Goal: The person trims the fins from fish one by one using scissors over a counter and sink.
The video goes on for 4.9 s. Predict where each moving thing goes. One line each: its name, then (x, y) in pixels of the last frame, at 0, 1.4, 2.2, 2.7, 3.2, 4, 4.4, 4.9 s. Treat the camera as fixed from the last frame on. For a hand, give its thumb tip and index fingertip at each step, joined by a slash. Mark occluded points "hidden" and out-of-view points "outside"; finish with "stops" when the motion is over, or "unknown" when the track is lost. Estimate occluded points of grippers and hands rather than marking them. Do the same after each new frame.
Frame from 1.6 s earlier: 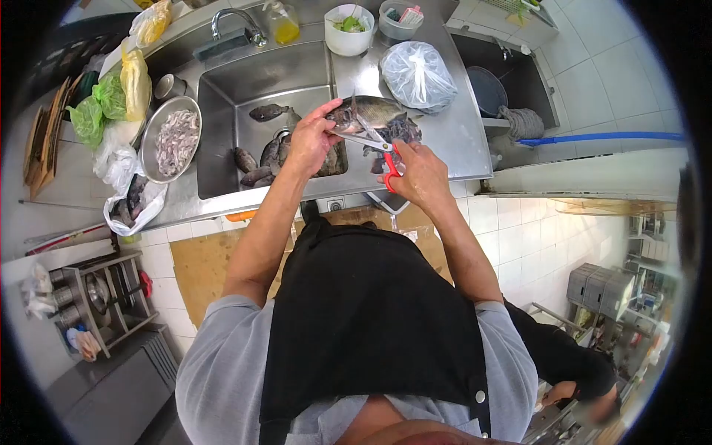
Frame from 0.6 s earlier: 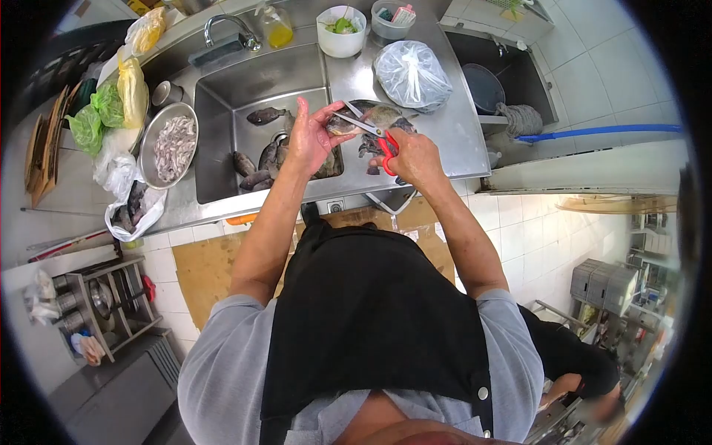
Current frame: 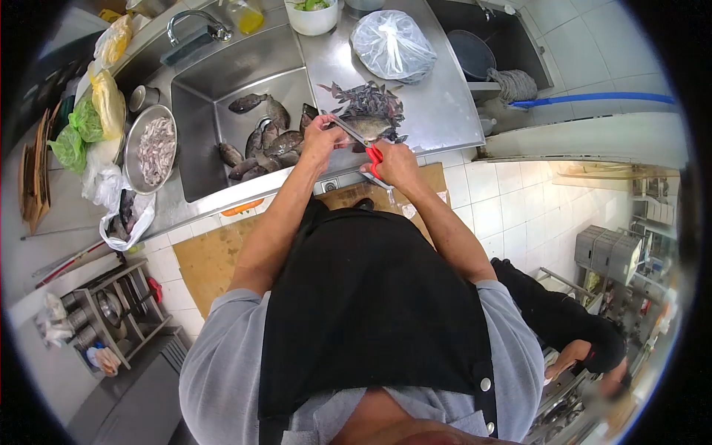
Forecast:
red-handled scissors: (368, 147) (381, 145) (385, 137) (384, 140) (378, 138) (363, 122) (379, 138) (373, 138)
grey whole fish: (360, 128) (336, 119) (335, 123) (335, 118) (337, 107) (341, 116) (346, 132) (350, 132)
left hand: (344, 131)/(336, 118) (321, 113)/(332, 113) (321, 117)/(332, 121) (321, 111)/(335, 113) (321, 109)/(331, 104) (326, 114)/(338, 109) (336, 124)/(344, 126) (339, 127)/(345, 120)
right hand: (362, 170)/(378, 155) (375, 174)/(391, 143) (387, 165)/(396, 130) (384, 171)/(395, 135) (369, 174)/(384, 139) (359, 153)/(373, 119) (372, 167)/(390, 148) (363, 166)/(382, 146)

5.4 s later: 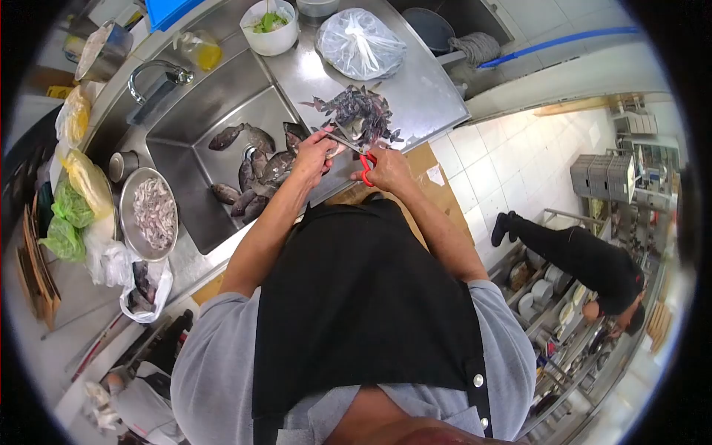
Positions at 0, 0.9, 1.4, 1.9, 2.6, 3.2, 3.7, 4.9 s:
grey whole fish: (339, 146) (324, 109) (341, 111) (335, 123) (307, 120) (309, 130) (309, 131) (324, 141)
left hand: (332, 142)/(334, 130) (328, 133)/(333, 116) (338, 140)/(341, 124) (336, 144)/(336, 134) (289, 131)/(295, 112) (286, 137)/(300, 121) (290, 137)/(302, 118) (323, 130)/(318, 116)
right hand: (352, 178)/(373, 162) (354, 171)/(377, 152) (349, 171)/(372, 149) (342, 171)/(363, 160) (361, 176)/(380, 162) (351, 172)/(364, 137) (346, 174)/(368, 158) (333, 168)/(357, 164)

